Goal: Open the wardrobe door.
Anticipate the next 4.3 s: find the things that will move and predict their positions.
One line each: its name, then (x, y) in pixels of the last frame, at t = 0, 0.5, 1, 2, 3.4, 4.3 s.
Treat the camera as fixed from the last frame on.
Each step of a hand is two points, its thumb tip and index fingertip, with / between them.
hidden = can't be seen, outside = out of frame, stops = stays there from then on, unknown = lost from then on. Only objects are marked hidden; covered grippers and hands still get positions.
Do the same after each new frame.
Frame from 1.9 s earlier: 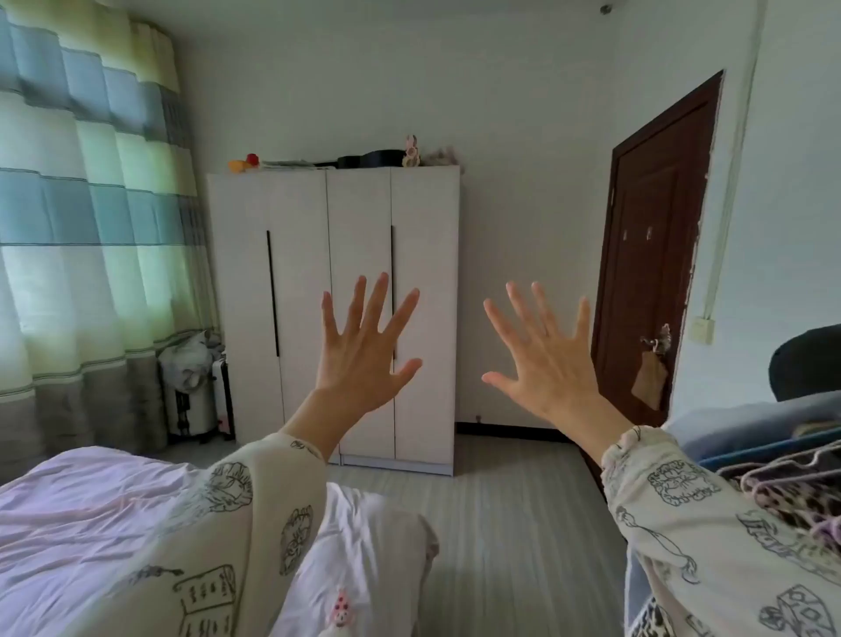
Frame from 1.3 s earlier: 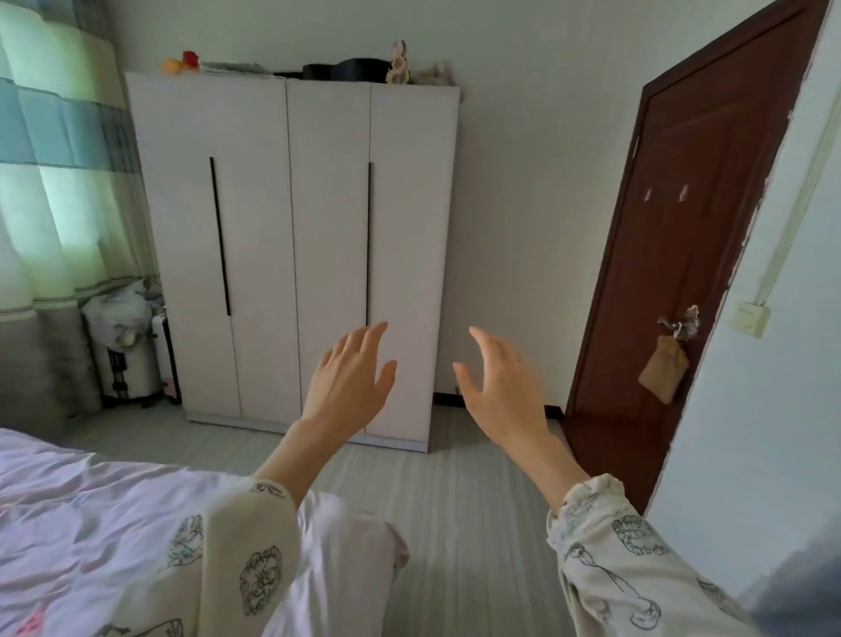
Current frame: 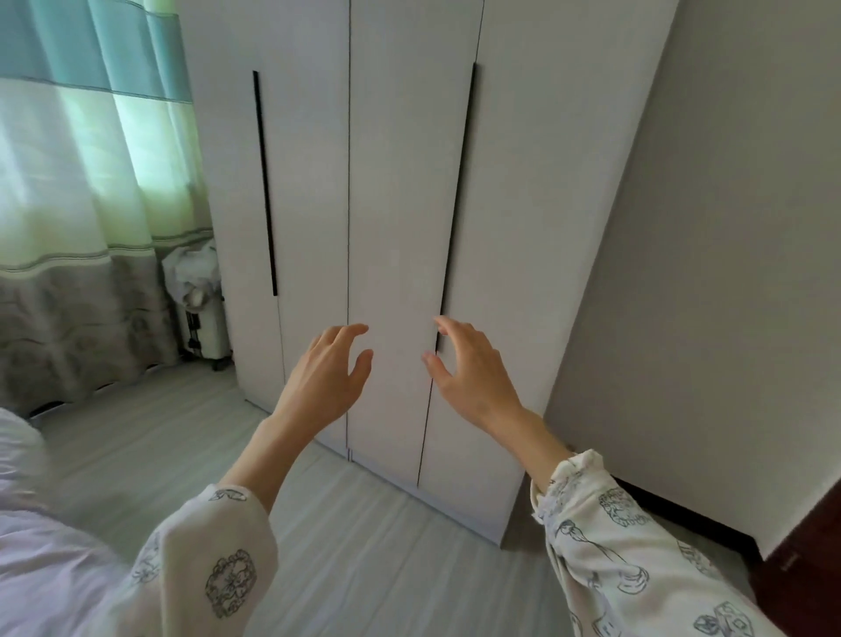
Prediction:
wardrobe door with long black handle: (234, 208) (234, 208) (234, 208) (234, 208) (221, 173) (158, 176)
left hand: (371, 348)/(363, 320) (304, 284)/(298, 272) (267, 224)/(260, 215) (244, 191)/(243, 184) (216, 190)/(223, 184) (121, 187)/(129, 178)
right hand: (425, 348)/(435, 314) (347, 271)/(347, 251) (306, 218)/(305, 203) (275, 189)/(275, 171) (229, 191)/(230, 183) (137, 181)/(141, 184)

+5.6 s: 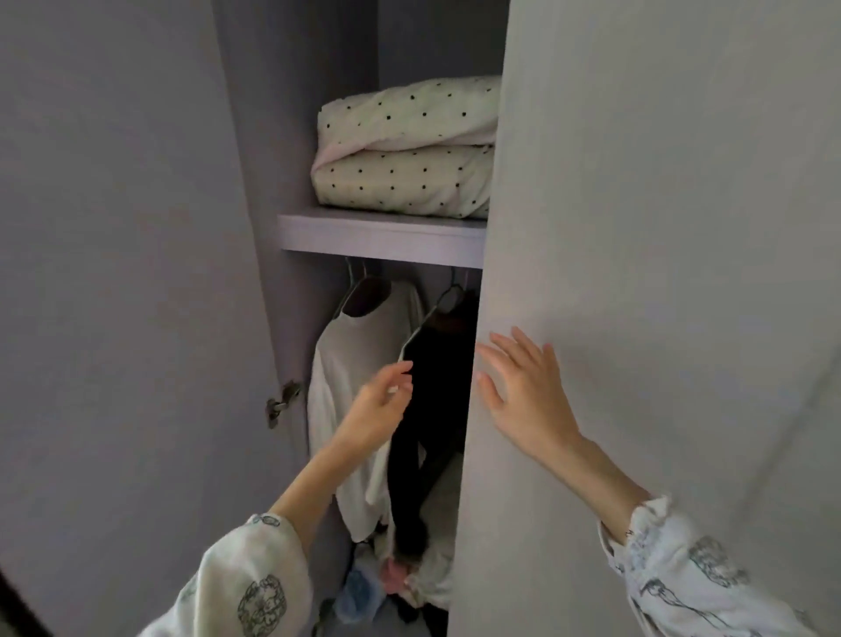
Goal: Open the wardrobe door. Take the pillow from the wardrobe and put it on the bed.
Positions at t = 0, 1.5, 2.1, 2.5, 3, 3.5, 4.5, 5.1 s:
plain wardrobe door without handle: (650, 302) (650, 426) outside outside (780, 193) stops
cream polka-dot pillow: (420, 116) (420, 116) (420, 116) (420, 116) (420, 116) (420, 116) (521, 101) (524, 24)
left hand: (406, 385)/(412, 362) (496, 433)/(539, 414) outside unknown
right hand: (479, 370)/(476, 342) (545, 543)/(568, 468) outside unknown

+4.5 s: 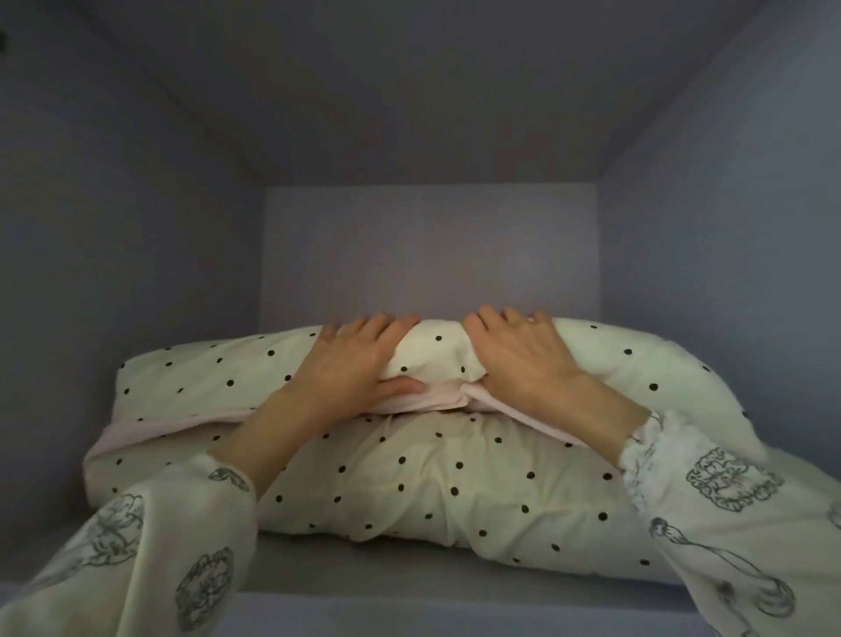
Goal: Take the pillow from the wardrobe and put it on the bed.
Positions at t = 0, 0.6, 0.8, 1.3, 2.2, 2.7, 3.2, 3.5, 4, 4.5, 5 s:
cream polka-dot pillow: (427, 361) (422, 284) (407, 248) (366, 508) (420, 561) (411, 559) outside outside outside outside outside
left hand: (424, 382)/(418, 312) (342, 314)/(388, 254) (319, 272)/(373, 203) (194, 563)/(295, 455) outside/(366, 563) (410, 358)/(388, 280) (313, 551)/(249, 464) outside (438, 630)/(362, 482) (383, 607)/(291, 461) outside
right hand: (461, 374)/(469, 321) (483, 285)/(492, 252) (508, 238)/(512, 195) (534, 629)/(591, 458) outside/(494, 541) (495, 612)/(520, 495) outside/(498, 483) outside/(565, 507) outside/(648, 555) outside/(800, 622) outside

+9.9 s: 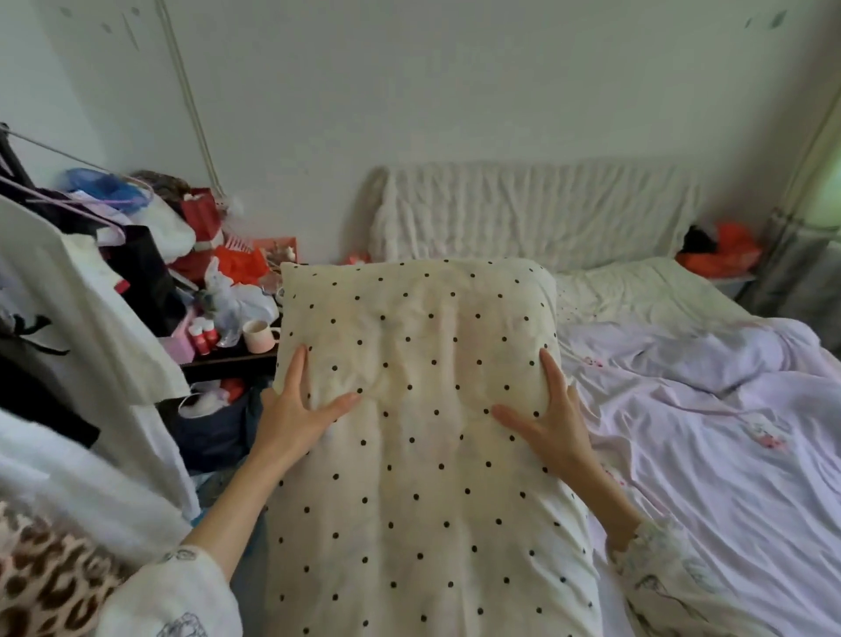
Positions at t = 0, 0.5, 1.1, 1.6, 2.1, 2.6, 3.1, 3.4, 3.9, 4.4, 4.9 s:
cream polka-dot pillow: (423, 457) (384, 293) (422, 231) (459, 203) (479, 226) (493, 252) (489, 275) (495, 271) (496, 263) stops
left hand: (359, 393)/(299, 340) (351, 255)/(323, 231) (402, 207)/(381, 193) (449, 178)/(437, 168) (481, 212)/(479, 207) (504, 237)/(506, 229) (488, 265)/(484, 263) (498, 259)/(497, 254) (497, 249)/(495, 244) (485, 255)/(484, 250) (478, 259)/(479, 251)
right hand: (491, 407)/(542, 345) (430, 274)/(469, 244) (455, 222)/(485, 206) (491, 200)/(522, 190) (506, 232)/(535, 234) (523, 266)/(541, 275) (508, 289)/(524, 302) (517, 289)/(521, 305) (516, 283)/(520, 296) (509, 285)/(521, 298) (497, 283)/(516, 296)

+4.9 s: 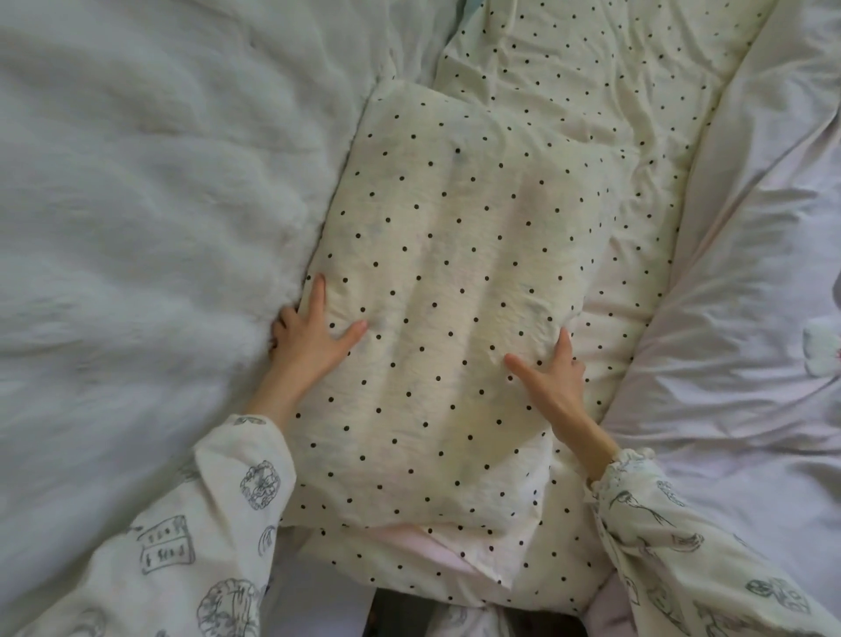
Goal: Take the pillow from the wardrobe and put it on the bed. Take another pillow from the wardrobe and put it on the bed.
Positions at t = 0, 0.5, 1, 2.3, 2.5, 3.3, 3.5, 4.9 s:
cream polka-dot pillow: (444, 328) (432, 356) (432, 356) hidden hidden hidden hidden hidden
left hand: (367, 321)/(316, 274) (355, 337)/(328, 298) (682, 487)/(657, 409) unknown
right hand: (505, 353)/(561, 326) (526, 372)/(562, 345) outside unknown

